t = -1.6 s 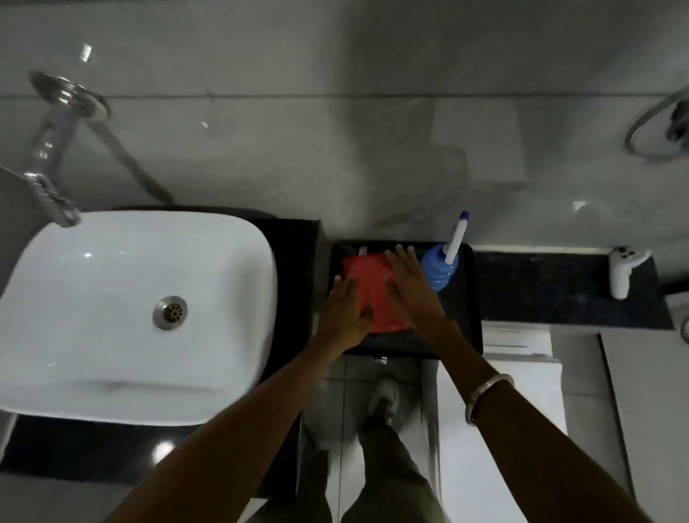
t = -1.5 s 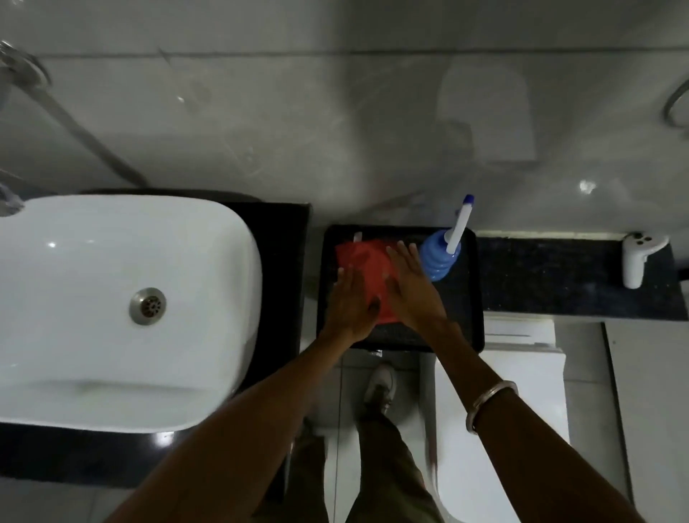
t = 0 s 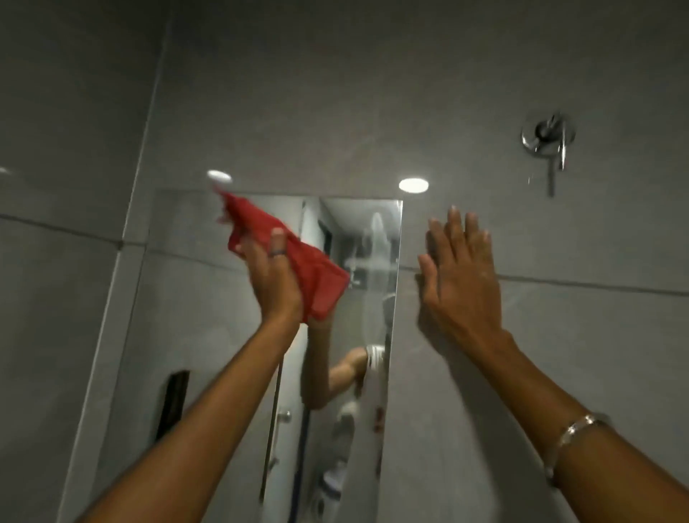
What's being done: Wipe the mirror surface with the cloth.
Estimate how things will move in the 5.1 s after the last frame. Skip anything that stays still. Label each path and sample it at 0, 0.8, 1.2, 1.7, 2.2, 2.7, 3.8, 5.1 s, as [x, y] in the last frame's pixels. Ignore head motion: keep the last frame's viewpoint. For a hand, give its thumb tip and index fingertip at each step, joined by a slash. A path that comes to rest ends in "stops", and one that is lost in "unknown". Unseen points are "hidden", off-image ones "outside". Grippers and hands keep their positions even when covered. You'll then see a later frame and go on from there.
red cloth: [289, 254] [334, 237] [367, 252] [363, 477] [358, 505] [367, 220] [172, 217] [152, 512]
left hand: [280, 232]/[263, 227] [363, 236]/[325, 197] [395, 257]/[370, 216] [393, 501]/[375, 449] outside/[368, 465] [391, 233]/[372, 185] [188, 214]/[163, 181] [177, 499]/[129, 488]
right hand: [426, 256]/[440, 220] [437, 250]/[454, 211] [439, 257]/[454, 220] [429, 403]/[440, 362] [421, 405]/[424, 361] [413, 211]/[411, 181] [224, 210]/[222, 179] [266, 452]/[259, 400]

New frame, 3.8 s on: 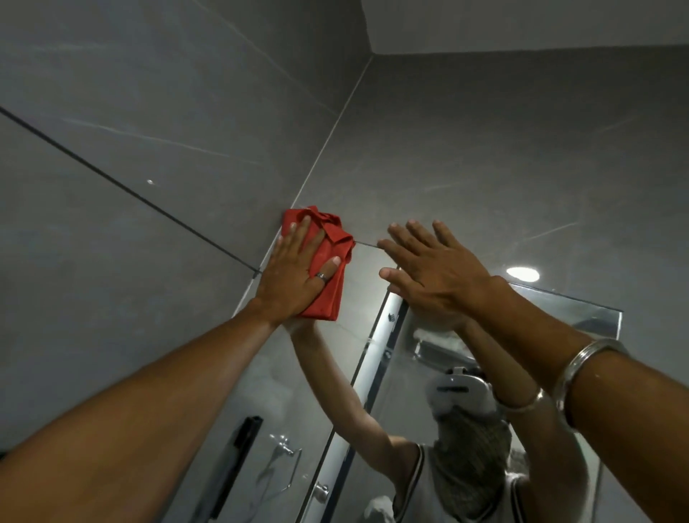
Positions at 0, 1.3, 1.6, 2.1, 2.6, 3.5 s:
red cloth: [318, 259] outside outside outside [561, 326] hidden
left hand: [336, 260]/[320, 221] outside outside outside [617, 348]/[570, 286] outside
right hand: [384, 267]/[381, 233] outside outside outside [652, 476]/[665, 409] unknown

